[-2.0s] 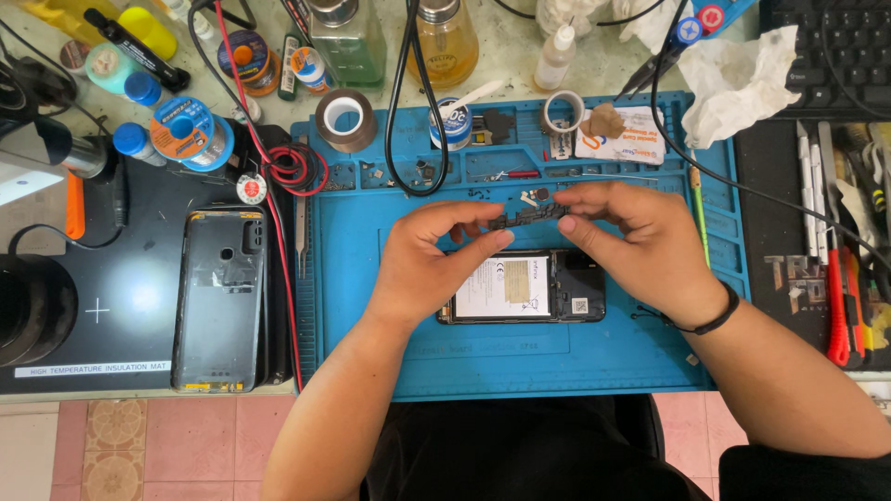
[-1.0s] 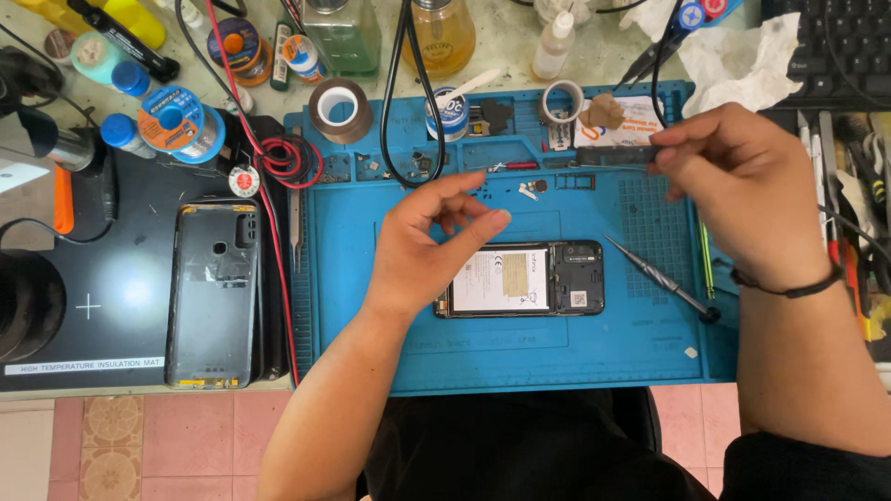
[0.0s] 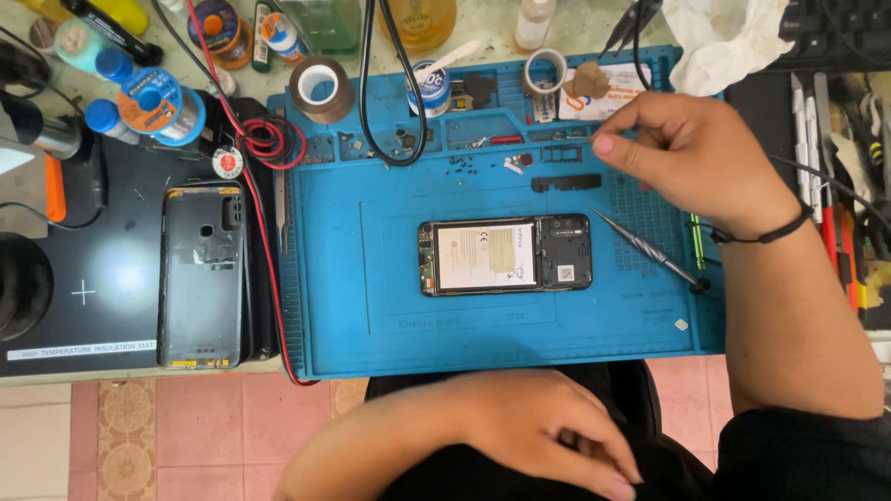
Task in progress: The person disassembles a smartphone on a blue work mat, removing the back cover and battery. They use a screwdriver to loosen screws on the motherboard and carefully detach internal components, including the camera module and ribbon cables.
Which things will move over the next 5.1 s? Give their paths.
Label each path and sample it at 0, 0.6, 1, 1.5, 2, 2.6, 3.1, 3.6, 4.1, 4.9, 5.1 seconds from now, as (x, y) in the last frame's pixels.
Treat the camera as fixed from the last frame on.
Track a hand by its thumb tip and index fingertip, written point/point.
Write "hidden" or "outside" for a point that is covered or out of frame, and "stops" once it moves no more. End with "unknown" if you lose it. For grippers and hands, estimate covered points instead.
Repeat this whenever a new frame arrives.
left hand: (587, 484)/(594, 473) (756, 470)/(749, 464) (749, 475)/(742, 471) (712, 479)/(703, 476) (711, 476)/(709, 468) (714, 467)/(708, 460) (720, 471)/(716, 466) (714, 468)/(710, 462) (726, 476)/(730, 468) (755, 478)/(756, 463) (769, 478)/(788, 451)
right hand: (600, 148)/(603, 143) (609, 129)/(601, 122) (608, 130)/(598, 119) (622, 151)/(612, 135) (598, 235)/(578, 212) (593, 233)/(570, 218) (588, 237)/(565, 225) (583, 280)/(559, 246) (583, 304)/(538, 250) (590, 299)/(525, 251) (588, 300)/(525, 246)

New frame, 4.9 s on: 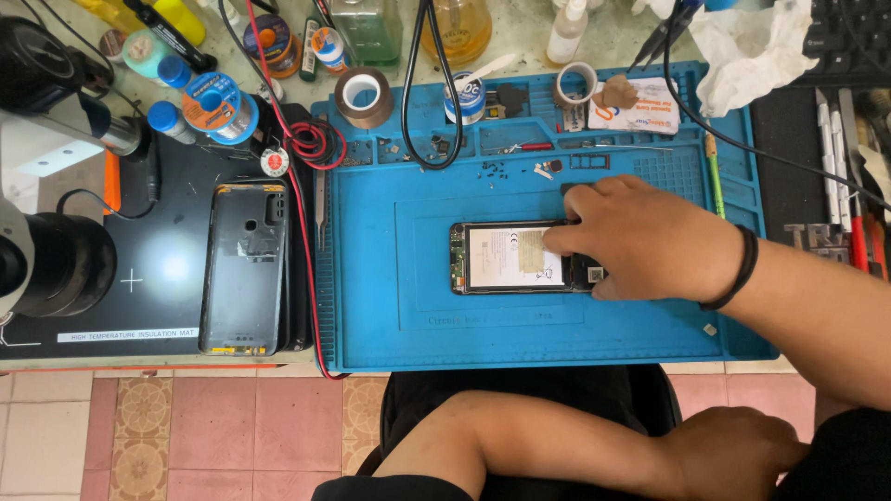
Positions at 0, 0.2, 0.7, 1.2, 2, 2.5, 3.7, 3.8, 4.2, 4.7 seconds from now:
black motherboard cover with QR sticker: (588, 269) (587, 267) (589, 213) (569, 198) (568, 180) (569, 177) (572, 178) (571, 178) (567, 177) (563, 177)
left hand: (778, 492)/(779, 477) (790, 488)/(811, 463) (573, 218)/(555, 176) (547, 200)/(542, 154) (532, 220)/(542, 161) (544, 212)/(532, 136) (537, 199)/(529, 145) (533, 195)/(539, 164) (534, 202)/(531, 155) (533, 198)/(526, 153)
right hand: (605, 295)/(543, 248) (603, 295)/(543, 243) (591, 259)/(575, 151) (590, 211)/(600, 140) (619, 207)/(613, 168) (607, 199)/(610, 138) (610, 192)/(613, 154) (611, 191)/(612, 168) (612, 189)/(607, 163) (609, 191)/(603, 155)

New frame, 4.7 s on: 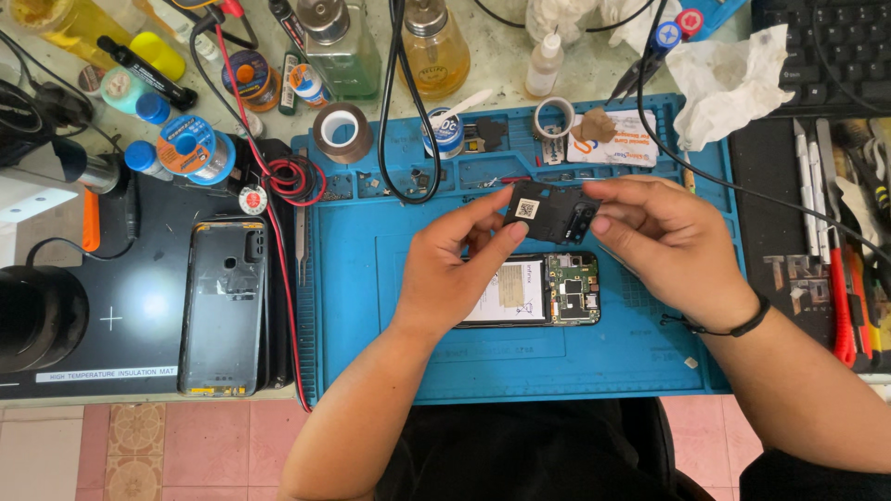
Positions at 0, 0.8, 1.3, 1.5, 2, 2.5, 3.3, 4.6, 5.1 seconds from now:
black motherboard cover with QR sticker: (551, 213) (571, 226) (592, 199) (586, 202) (577, 210) stops
left hand: (520, 237)/(512, 190) (543, 262)/(547, 230) (501, 214)/(492, 204) (503, 214)/(494, 204) (468, 191)/(483, 197) (429, 183)/(475, 198) (466, 196)/(497, 202) (490, 203)/(510, 205) (521, 331)/(530, 241)
right hand: (599, 228)/(592, 192) (604, 240)/(603, 207) (621, 213)/(625, 168) (602, 218)/(612, 169) (609, 207)/(612, 193) (597, 226)/(599, 213) (672, 178)/(684, 161) (567, 289)/(555, 273) (596, 271)/(597, 253)

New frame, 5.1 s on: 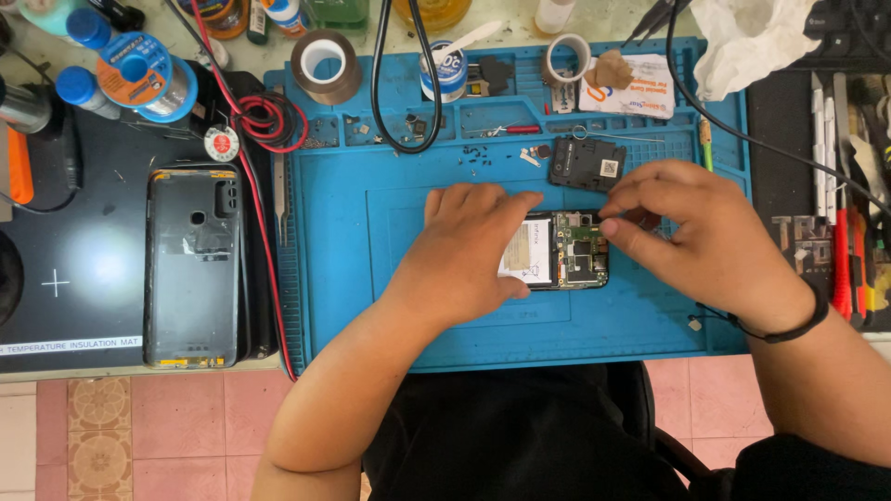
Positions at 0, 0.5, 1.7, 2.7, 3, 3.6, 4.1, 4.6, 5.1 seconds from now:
opened smartphone with white battery: (528, 250) (536, 234) (557, 193) (559, 193) (560, 192) (553, 197) stops
left hand: (521, 295)/(535, 198) (516, 248)/(506, 219) (542, 211)/(533, 163) (545, 212)/(536, 163) (546, 213)/(538, 162) (546, 221)/(538, 168) stops
right hand: (607, 231)/(608, 212) (639, 199)/(649, 177) (590, 218)/(600, 206) (591, 209)/(595, 187) (586, 184)/(599, 160) (555, 188)/(563, 170) (553, 195)/(559, 162) stops

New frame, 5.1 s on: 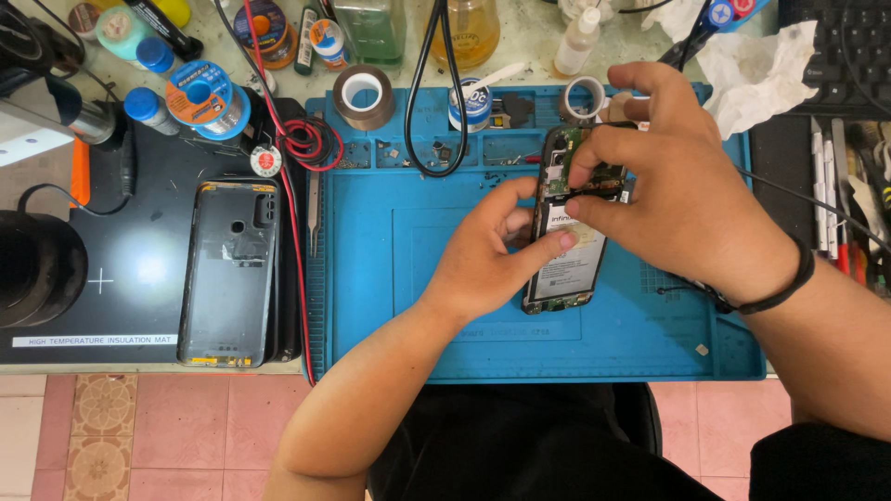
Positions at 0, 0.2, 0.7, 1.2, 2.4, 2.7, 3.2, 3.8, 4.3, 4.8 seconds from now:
right hand: (577, 215)/(583, 181) (575, 212)/(583, 181) (574, 209)/(582, 181) (577, 210)/(588, 182) (579, 208)/(592, 184) (580, 210)/(592, 181) (583, 209)/(592, 182) (588, 217)/(605, 196) (601, 205)/(624, 185) (568, 215)/(611, 188)

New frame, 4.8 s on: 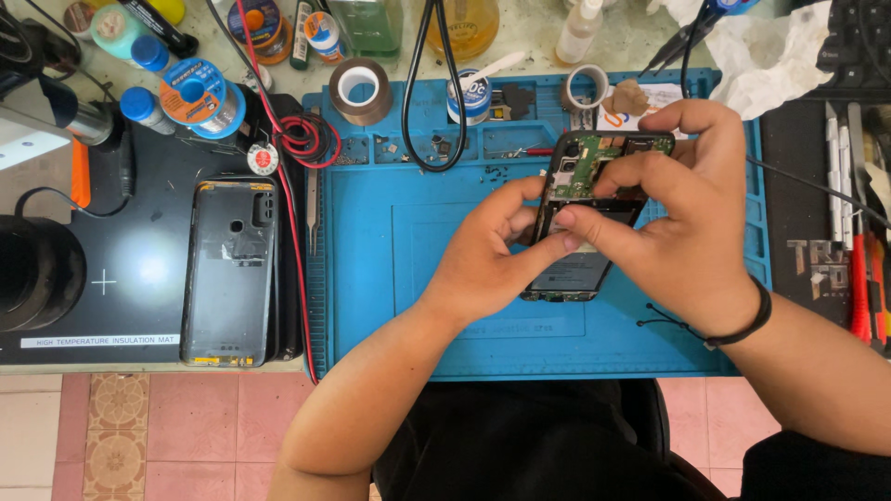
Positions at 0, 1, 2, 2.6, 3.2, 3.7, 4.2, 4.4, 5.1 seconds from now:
right hand: (565, 215)/(608, 186) (563, 217)/(600, 184) (595, 255)/(597, 215) (602, 241)/(664, 146) (614, 225)/(641, 209) (612, 225)/(638, 214) (629, 218)/(649, 212) (632, 217)/(650, 211) (627, 222)/(651, 199)

